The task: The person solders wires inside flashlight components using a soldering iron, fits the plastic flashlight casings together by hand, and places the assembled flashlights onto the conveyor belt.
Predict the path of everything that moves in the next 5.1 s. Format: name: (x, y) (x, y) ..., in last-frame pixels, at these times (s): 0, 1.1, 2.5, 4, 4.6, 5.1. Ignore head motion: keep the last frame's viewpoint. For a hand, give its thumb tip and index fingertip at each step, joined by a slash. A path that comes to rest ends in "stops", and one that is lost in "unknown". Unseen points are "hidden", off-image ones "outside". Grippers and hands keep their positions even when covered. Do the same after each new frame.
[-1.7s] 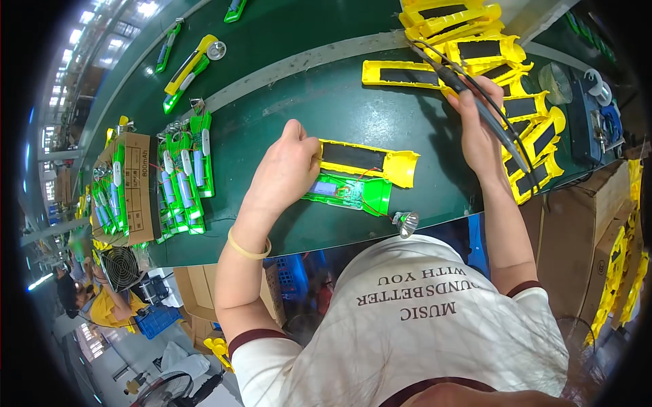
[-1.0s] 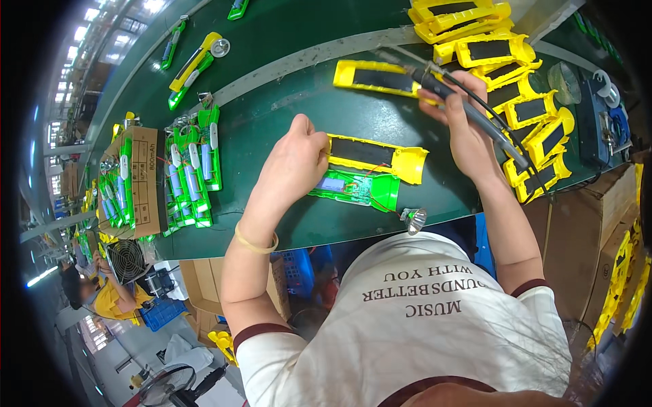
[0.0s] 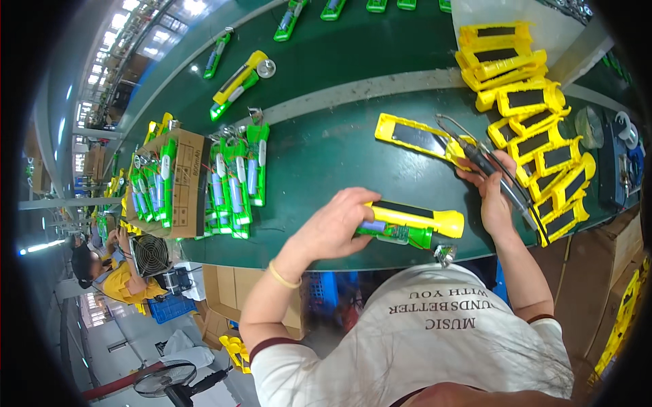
soldering iron: (496, 178) (475, 185) (509, 214) (502, 227) (503, 224) (503, 230)
yellow flashlight casing half: (413, 218) (293, 43) stops
green flashlight half with battery: (395, 233) (294, 60) stops
yellow flashlight casing half: (423, 139) (453, 130) (428, 171) stops
green flashlight half with battery: hidden (266, 22) (423, 201) stops
left hand: (366, 234)/(369, 214) (268, 35)/(251, 37) (406, 230)/(418, 224) (409, 205)/(411, 202) (409, 209)/(411, 202) (400, 212)/(408, 202)
right hand: (496, 174)/(487, 153) (459, 179)/(464, 161) (503, 213)/(511, 200) (476, 225)/(490, 215) (486, 223)/(499, 212) (489, 230)/(500, 218)

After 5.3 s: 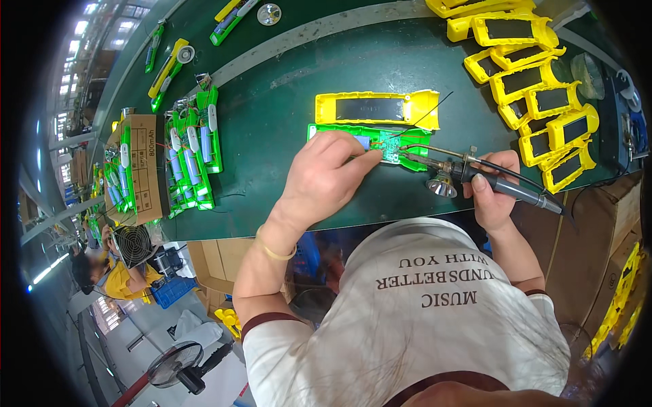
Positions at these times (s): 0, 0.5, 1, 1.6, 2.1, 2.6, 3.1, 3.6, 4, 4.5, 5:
soldering iron: (491, 182) (489, 182) (507, 176) (502, 112) (491, 150) (484, 155) (472, 121) (471, 120) (452, 125) (430, 130) (433, 128)
yellow flashlight casing half: (376, 109) (376, 109) (376, 109) (376, 109) (376, 109) (376, 109) (363, 121) (366, 119) (352, 115) (345, 118) (351, 120)
left hand: (362, 163)/(378, 155) (360, 167)/(382, 155) (364, 167)/(383, 155) (401, 137)/(407, 134) (375, 133)/(377, 129) (378, 129)/(376, 129) (377, 128)/(375, 126) (367, 150)/(359, 133) (326, 134)/(325, 128) (324, 120)/(325, 115) (325, 122)/(325, 120)
right hand: (473, 179)/(488, 166) (463, 181)/(479, 168) (499, 170)/(504, 156) (487, 98)/(489, 86) (475, 145)/(486, 135) (451, 151)/(468, 140) (461, 116)/(467, 102) (457, 116)/(464, 103) (427, 125)/(444, 107) (401, 131)/(416, 116) (397, 131)/(413, 118)

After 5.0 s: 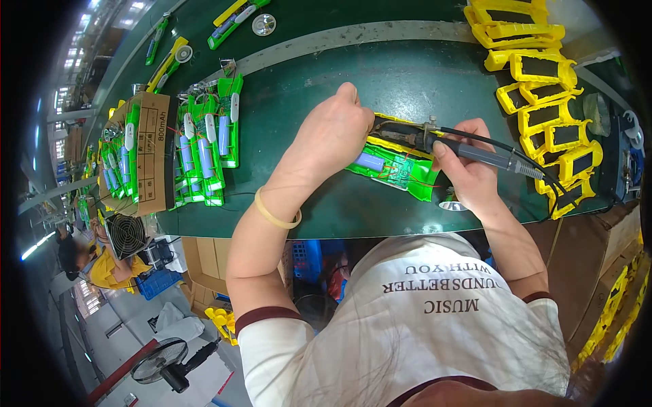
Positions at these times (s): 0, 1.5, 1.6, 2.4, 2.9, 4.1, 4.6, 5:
soldering iron: (469, 152) (585, 220) (586, 217) (570, 160) (518, 152) (523, 144) (518, 136) (546, 169)
yellow flashlight casing half: (399, 133) (455, 150) (455, 150) (455, 150) (434, 158) outside stops
yellow flashlight casing half: (567, 135) (567, 135) (567, 135) (521, 113) (456, 109) (446, 117) (428, 129) (429, 126)
green flashlight half with battery: hidden hidden hidden hidden hidden outside (413, 161) (413, 158)
left hand: (360, 129)/(360, 127) (526, 204)/(568, 188) (528, 199)/(569, 186) (461, 62)/(473, 50) (370, 175)/(381, 153) outside (381, 184)/(373, 169) (385, 173)/(381, 132)
right hand: (436, 149)/(450, 138) (590, 221)/(588, 212) (590, 219)/(589, 210) (561, 140)/(571, 139) (490, 130)/(505, 119) (512, 144)/(515, 129) (522, 132)/(511, 116) (551, 168)/(551, 155)

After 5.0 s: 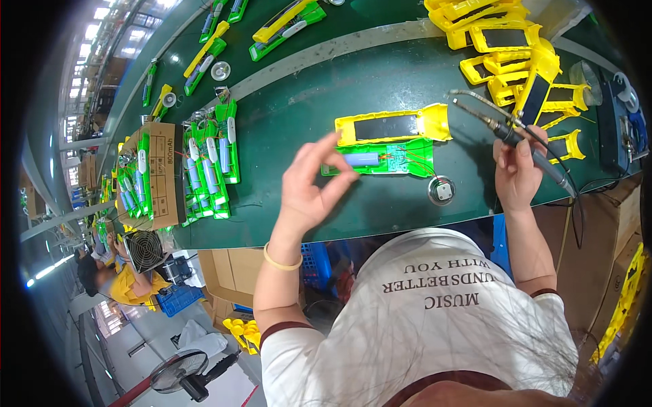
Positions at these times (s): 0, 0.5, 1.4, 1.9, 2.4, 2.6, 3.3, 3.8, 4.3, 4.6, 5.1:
soldering iron: (520, 146) (491, 172) (488, 170) (489, 170) (488, 176) (488, 177) (500, 172) (522, 148) (495, 125) (501, 159) (490, 158)
yellow flashlight casing half: (392, 126) (392, 126) (392, 126) (392, 126) (392, 126) (392, 126) (392, 126) (392, 126) (395, 134) (395, 140) (395, 140)
left hand: (351, 175)/(339, 138) (378, 166)/(378, 159) (376, 165)/(376, 158) (358, 183)/(359, 171) (371, 176)/(382, 163) (372, 176)/(385, 162) (374, 172)/(384, 162) (413, 145)/(413, 134) (396, 143)/(399, 137) (398, 148)/(403, 144) (401, 147)/(402, 144)
right hand: (523, 143)/(524, 129) (475, 170)/(487, 159) (472, 168)/(483, 157) (477, 169)/(486, 156) (475, 174)/(486, 163) (471, 176)/(484, 164) (496, 170)/(501, 159) (527, 148)/(527, 135) (484, 119)/(488, 111) (491, 156)/(501, 146) (474, 157)/(485, 148)

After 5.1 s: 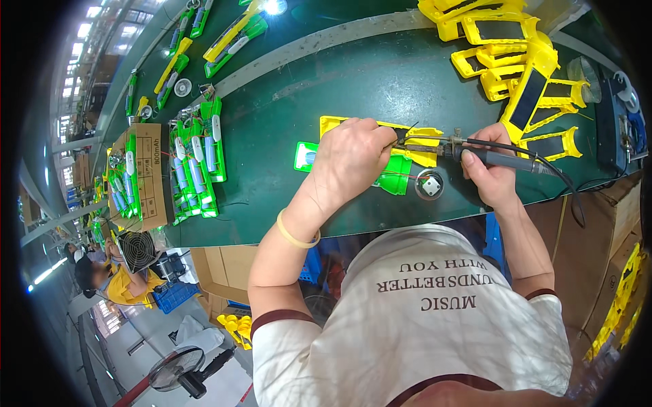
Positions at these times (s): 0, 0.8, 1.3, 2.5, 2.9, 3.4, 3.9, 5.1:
soldering iron: (481, 157) (499, 119) (488, 142) (487, 145) (506, 143) (497, 144) (505, 174) (600, 168)
yellow flashlight casing half: (381, 138) (393, 133) (392, 136) (395, 138) (401, 140) (401, 141) (394, 144) (394, 144)
left hand: (386, 145)/(387, 142) (400, 149)/(396, 144) (357, 158)/(356, 148) (343, 144)/(344, 142) (347, 143)/(345, 140) (376, 145)/(376, 133) (403, 154)/(400, 151) (402, 149)/(397, 151)
right hand: (464, 156)/(476, 146) (489, 110)/(483, 103) (476, 131)/(484, 120) (472, 137)/(482, 126) (492, 131)/(498, 120) (480, 136)/(489, 125) (494, 173)/(504, 161) (605, 167)/(601, 140)

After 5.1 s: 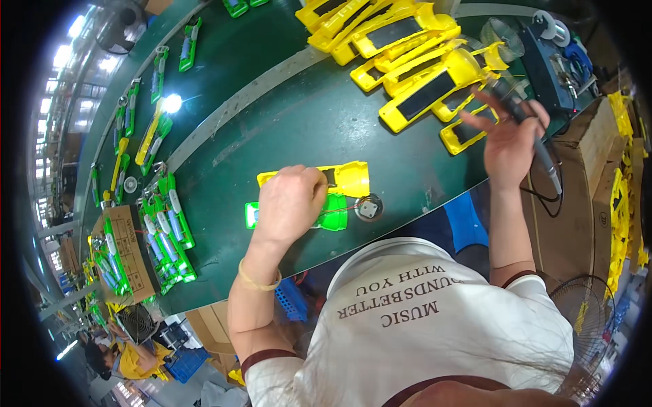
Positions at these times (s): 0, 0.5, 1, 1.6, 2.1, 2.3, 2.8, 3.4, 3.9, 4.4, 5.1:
soldering iron: (525, 124) (503, 113) (444, 134) (422, 134) (420, 142) (425, 132) (443, 133) (441, 173) (434, 185) (428, 184) (437, 176)
yellow flashlight casing half: (316, 180) (316, 180) (309, 196) (197, 66) (193, 72) stops
green flashlight half with battery: (297, 214) (297, 214) (297, 214) (203, 81) (196, 89) stops
yellow flashlight casing half: (430, 94) (400, 99) (359, 116) (338, 117) (339, 129) (340, 122) (336, 146) stops
green flashlight half with battery: hidden hidden hidden (168, 56) (174, 50) (237, 91) (321, 191) stops
left hand: (318, 185)/(316, 188) (320, 184)/(316, 184) (284, 206)/(281, 186) (218, 91)/(198, 81) (188, 66)/(169, 70) (231, 131)/(212, 111) (278, 210)/(234, 183) (334, 195)/(333, 189) (326, 198)/(320, 192) (325, 196)/(320, 191) (306, 220)/(309, 202)
right hand: (530, 119)/(517, 94) (520, 132)/(501, 88) (452, 146)/(447, 109) (433, 145)/(420, 115) (432, 158)/(422, 129) (431, 139)/(420, 115) (469, 140)/(442, 112) (432, 172)/(435, 157) (409, 189)/(421, 173) (405, 189)/(417, 174) (431, 176)/(432, 162)

